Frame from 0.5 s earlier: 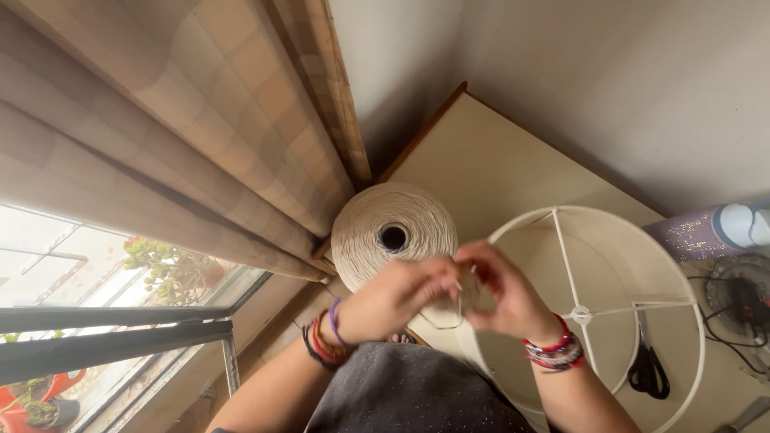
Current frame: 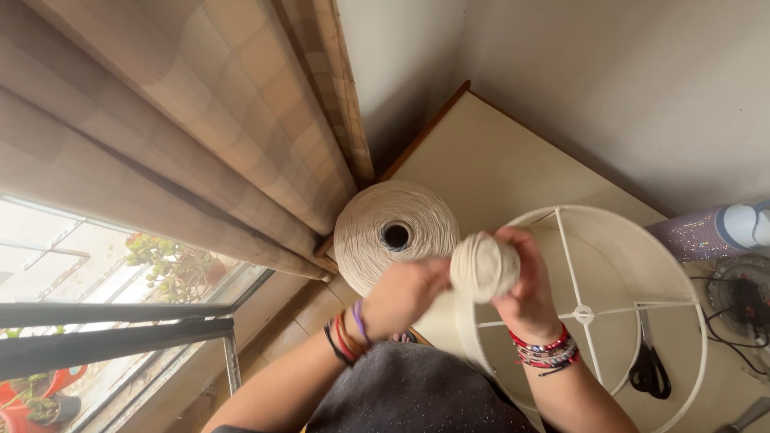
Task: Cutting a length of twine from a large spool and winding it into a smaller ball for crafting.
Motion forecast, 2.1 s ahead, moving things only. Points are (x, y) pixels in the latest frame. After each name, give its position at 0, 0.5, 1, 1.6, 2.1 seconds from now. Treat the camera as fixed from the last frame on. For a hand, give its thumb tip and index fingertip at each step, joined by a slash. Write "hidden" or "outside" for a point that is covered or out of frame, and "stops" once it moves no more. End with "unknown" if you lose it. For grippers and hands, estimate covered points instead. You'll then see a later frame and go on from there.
small cream twine ball: (484, 266) (473, 251) (452, 302) (474, 278) (498, 274)
left hand: (458, 277)/(460, 280) (460, 296)/(461, 303) (451, 264)/(452, 278) (457, 260)/(458, 276) (455, 300)/(456, 305)
right hand: (473, 288)/(495, 239) (472, 271)/(491, 229) (468, 331)/(463, 277) (463, 290)/(474, 243) (492, 298)/(527, 254)

